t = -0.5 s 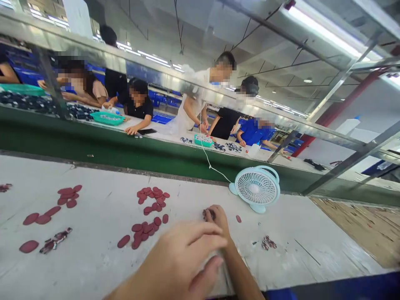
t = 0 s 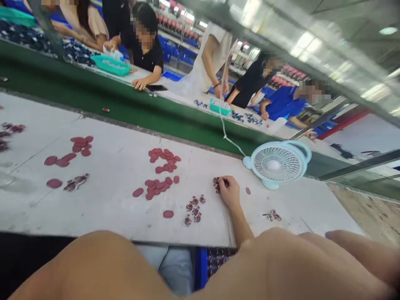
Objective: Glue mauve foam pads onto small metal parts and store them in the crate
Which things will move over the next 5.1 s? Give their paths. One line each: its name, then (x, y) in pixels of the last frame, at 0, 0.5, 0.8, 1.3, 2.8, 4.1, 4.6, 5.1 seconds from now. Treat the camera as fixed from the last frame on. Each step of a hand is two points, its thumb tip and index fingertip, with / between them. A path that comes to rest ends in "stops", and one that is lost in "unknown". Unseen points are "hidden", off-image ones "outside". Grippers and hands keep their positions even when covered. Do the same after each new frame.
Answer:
translucent glue bottle: hidden hidden hidden hidden (223, 266) (202, 247) stops
mauve foam pad: (168, 214) (168, 214) (168, 214) (160, 214) hidden (187, 259) stops
right hand: (222, 181)/(223, 180) (225, 180)/(223, 181) (231, 179)/(229, 180) (269, 226)/(254, 212) (224, 257)/(208, 267) (199, 250)/(208, 242) (194, 250)/(206, 242) (206, 252)/(207, 242)

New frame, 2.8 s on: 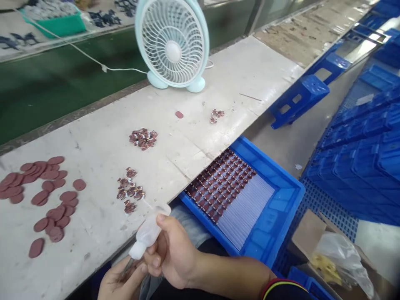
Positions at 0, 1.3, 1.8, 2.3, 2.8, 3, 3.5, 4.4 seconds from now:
translucent glue bottle: (150, 231) (139, 238) (142, 238) (142, 237) (167, 183) (176, 164) (175, 153) (175, 153)
mauve foam pad: hidden (141, 241) (138, 244) (139, 243) (138, 243) (134, 243) (129, 244) (138, 242)
small metal part: (139, 194) (139, 194) (139, 194) (139, 194) (139, 194) (139, 194) (139, 194) (116, 251)
right hand: (159, 213)/(147, 238) (78, 272)/(102, 240) (87, 267)/(104, 239) (94, 260)/(99, 242) (141, 194)/(136, 189) (169, 155)/(160, 152) (126, 205)/(132, 195) (109, 264)/(95, 263)

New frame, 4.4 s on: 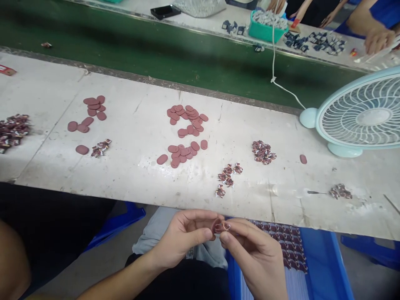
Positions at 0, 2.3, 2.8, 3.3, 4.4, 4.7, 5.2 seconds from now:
translucent glue bottle: (283, 192) (283, 192) (283, 192) (283, 192) (290, 254) (286, 264) (280, 260)
mauve foam pad: (216, 226) (245, 281) (240, 275) hidden hidden hidden hidden
small metal part: (223, 227) (244, 281) (239, 274) hidden hidden hidden hidden
mauve foam pad: (162, 159) hidden hidden (188, 219) (221, 230) (225, 232) (224, 233)
right hand: (223, 235)/(221, 226) (247, 280)/(241, 275) (240, 276)/(235, 267) (322, 263)/(293, 254) (291, 257)/(267, 232) (276, 259)/(263, 235) (266, 250)/(260, 234)

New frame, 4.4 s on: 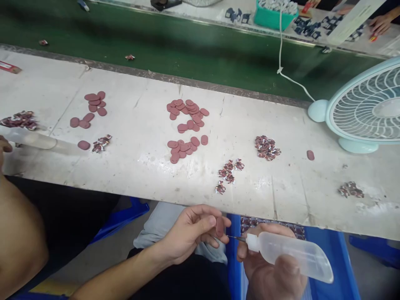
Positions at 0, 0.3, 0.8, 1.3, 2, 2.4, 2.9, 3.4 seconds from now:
translucent glue bottle: (291, 253) (285, 264) (278, 259) (282, 262) (277, 198) (281, 200) stops
mauve foam pad: (219, 227) (223, 228) (222, 229) (222, 229) (211, 222) (199, 213) (204, 217) (210, 221)
small metal part: (220, 188) (220, 188) (220, 188) (220, 188) (220, 188) (220, 188) (220, 226) (218, 219)
left hand: (218, 222)/(223, 215) (221, 234)/(227, 220) (219, 231)/(226, 220) (219, 231)/(226, 220) (210, 223)/(216, 213) (197, 212)/(202, 206) (202, 222)/(205, 210) (208, 228)/(205, 228)
right hand: (290, 257)/(267, 230) (273, 259)/(262, 233) (264, 248)/(258, 232) (273, 252)/(262, 233) (297, 202)/(288, 188) (214, 193)/(222, 186) (220, 231)/(217, 221) (215, 231)/(212, 224)

